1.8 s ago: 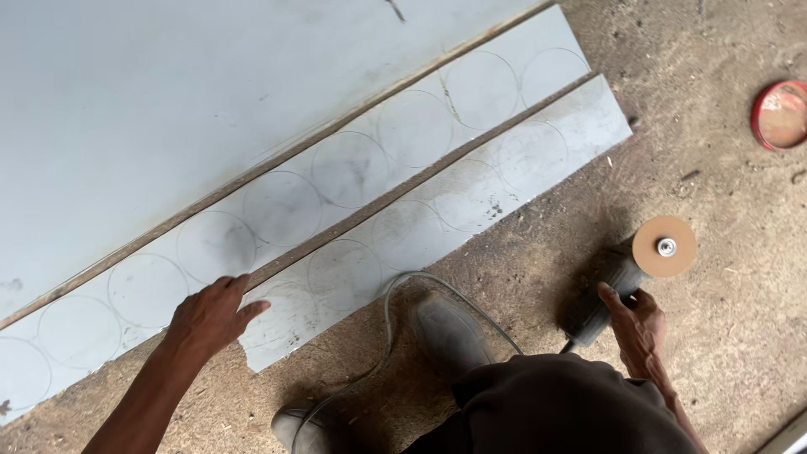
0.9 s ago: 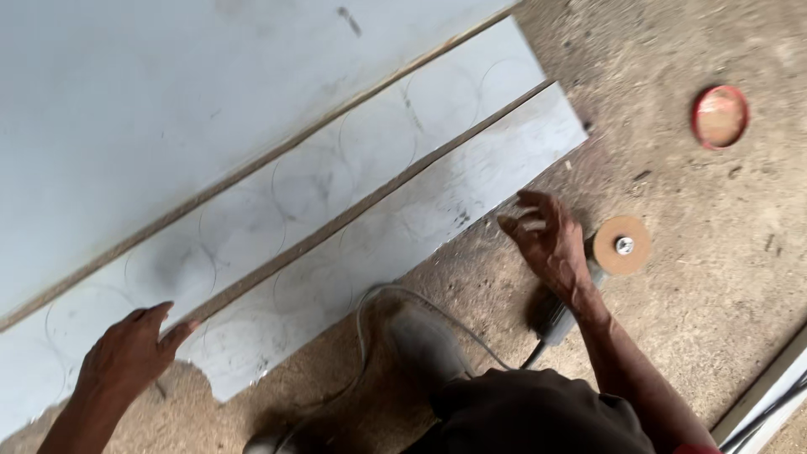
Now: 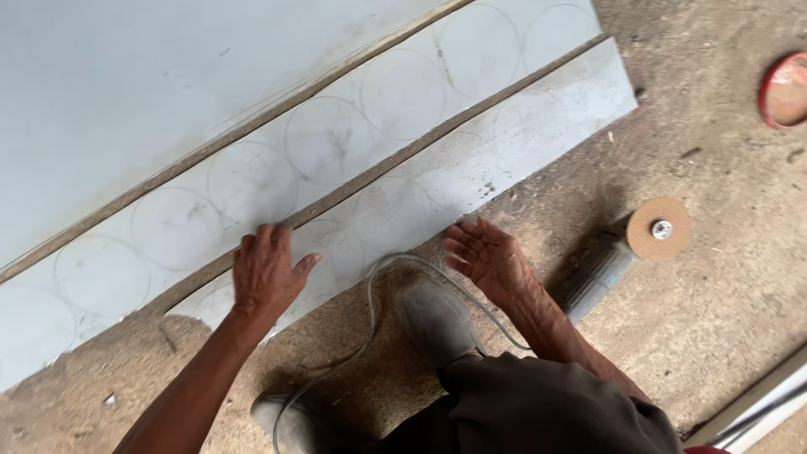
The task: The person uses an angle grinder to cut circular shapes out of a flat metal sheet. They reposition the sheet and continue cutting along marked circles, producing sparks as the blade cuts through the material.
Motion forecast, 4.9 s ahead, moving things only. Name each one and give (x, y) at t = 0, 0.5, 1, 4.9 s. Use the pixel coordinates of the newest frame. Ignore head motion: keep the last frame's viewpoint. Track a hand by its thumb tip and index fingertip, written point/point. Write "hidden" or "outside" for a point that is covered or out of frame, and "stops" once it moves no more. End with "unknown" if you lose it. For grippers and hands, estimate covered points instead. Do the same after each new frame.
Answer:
short metal strip marked with circles: (439, 183) (447, 195) (454, 194) (403, 167)
left hand: (317, 263)/(285, 233) (322, 265)/(291, 273) (314, 275)/(295, 289) outside
right hand: (484, 220)/(461, 227) (482, 233)/(465, 238) (487, 239)/(471, 240) (308, 340)/(322, 320)

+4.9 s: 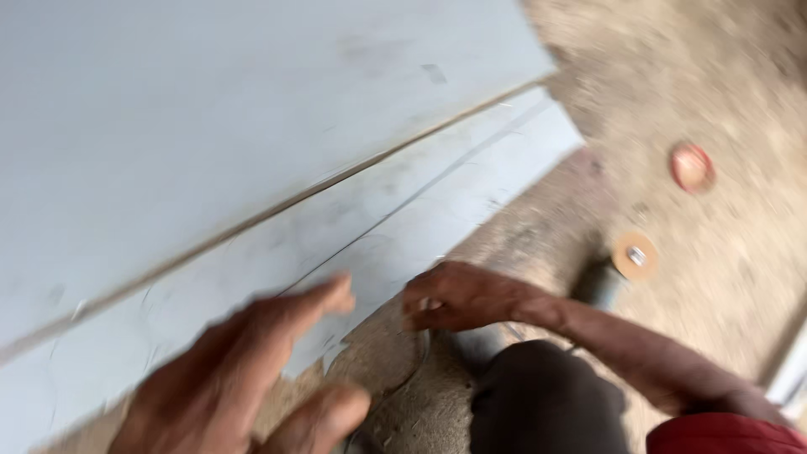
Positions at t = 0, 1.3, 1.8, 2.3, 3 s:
right hand: (411, 330)/(413, 321) (486, 382)/(480, 364) (492, 400)/(470, 392) (553, 374)/(546, 359) (554, 298)/(579, 320)

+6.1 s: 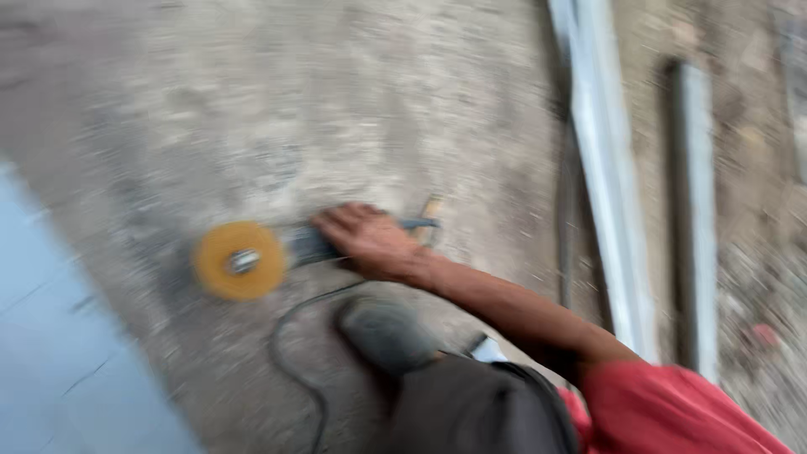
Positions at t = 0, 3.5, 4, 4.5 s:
angle grinder: (306, 243) (249, 308) stops
short rectangular metal tube: (487, 351) outside outside (272, 384)
right hand: (341, 255)/(315, 216) (487, 427)/(511, 408) (542, 390)/(565, 380) (457, 197)/(482, 164)

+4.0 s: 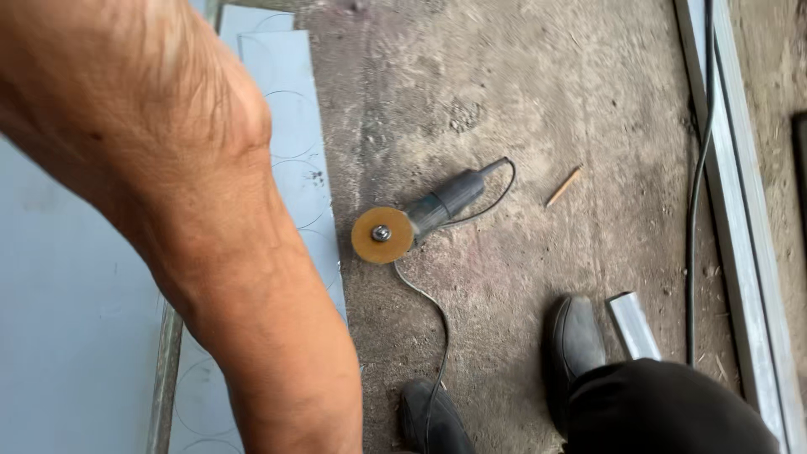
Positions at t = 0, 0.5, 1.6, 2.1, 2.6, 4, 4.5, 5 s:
short metal strip marked with circles: (300, 189) (300, 189) (300, 189) (300, 189) (289, 208) (284, 205) (297, 207) (304, 184)
short rectangular metal tube: (638, 335) (548, 143) (484, 69) (487, 66) (477, 86) stops
left hand: (417, 119)/(405, 95) (216, 249)/(225, 219) (253, 329)/(214, 324) (315, 264)/(290, 255) (300, 259)/(257, 275) (288, 269)/(263, 297) (286, 276)/(264, 303) (268, 240)/(269, 279)
right hand: (680, 422)/(710, 418) (616, 166)/(647, 136) (459, 237)/(424, 198) (493, 97)/(487, 58) (471, 205)/(442, 166) (310, 150)/(312, 166) (314, 162)/(315, 165) (405, 149)/(391, 127)

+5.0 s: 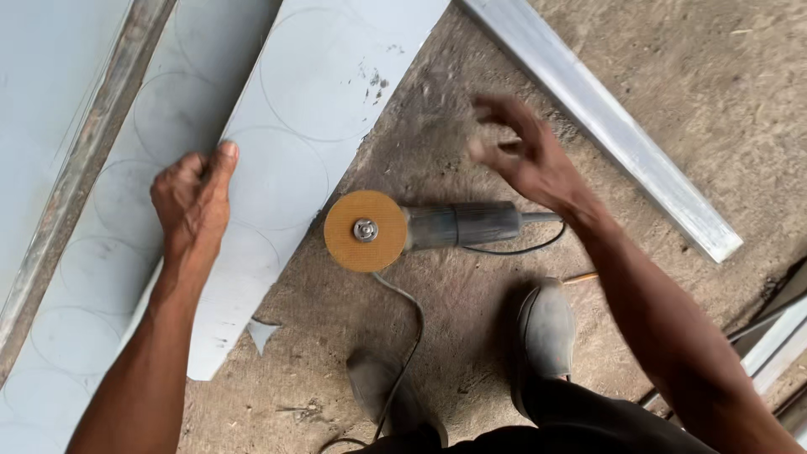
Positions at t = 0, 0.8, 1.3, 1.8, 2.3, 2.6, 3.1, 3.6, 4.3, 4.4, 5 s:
angle grinder: (431, 227) (692, 210) outside outside outside outside outside outside outside outside outside
short metal strip marked with circles: (315, 95) (384, 119) (469, 139) (457, 150) (465, 147) (465, 147) (465, 147) (460, 143) (449, 158) (445, 161) (437, 178)
orange pencil: (580, 277) (580, 277) (580, 277) (580, 277) (477, 239) (420, 218) (329, 184) (294, 215) stops
left hand: (232, 148)/(215, 194) (285, 164)/(270, 203) (400, 166)/(383, 193) (408, 180)/(372, 171) (610, 262)/(599, 253) (569, 269)/(576, 261) (330, 176)/(319, 164) (502, 209)/(478, 102) (472, 204)/(448, 114) (469, 208)/(447, 119) (457, 223)/(435, 140)
right hand: (457, 151)/(462, 94) (656, 291)/(645, 217) outside outside outside outside outside outside outside outside outside

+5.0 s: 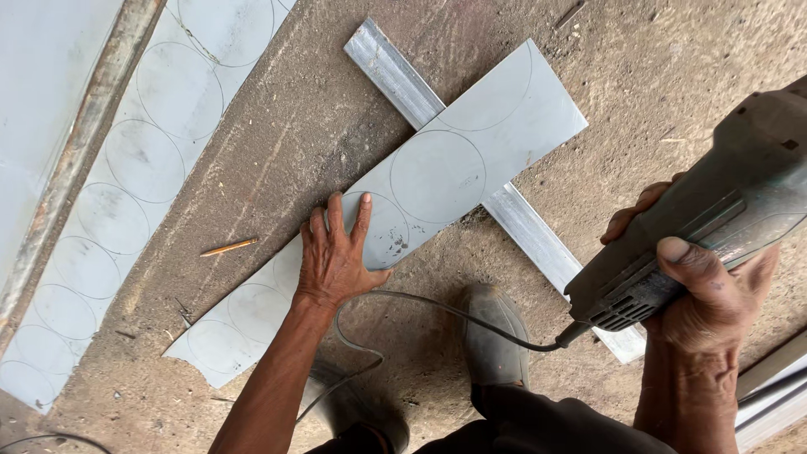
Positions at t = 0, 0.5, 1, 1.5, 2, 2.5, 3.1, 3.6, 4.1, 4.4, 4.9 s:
angle grinder: (719, 202) (704, 208) (696, 209) (685, 206) (673, 203) (669, 201) (669, 210) (729, 249) (756, 254) (751, 249) (753, 242)
left hand: (387, 271)/(365, 197) (391, 274)/(367, 199) (398, 271)/(378, 192) (400, 270)/(379, 192) (401, 270)/(381, 190) (403, 270)/(381, 192) (421, 273)/(387, 187) (624, 385)/(619, 334) (627, 370)/(614, 334) (620, 363)/(606, 286) (607, 369)/(585, 260)
right hand: (659, 241)/(675, 193) (642, 252)/(651, 202) (632, 252)/(645, 208) (621, 255)/(638, 206) (607, 254)/(625, 208) (599, 253)/(619, 206) (600, 261)/(617, 214) (710, 315)/(672, 213) (789, 298)/(709, 224) (772, 259)/(730, 204) (716, 256)/(709, 218)

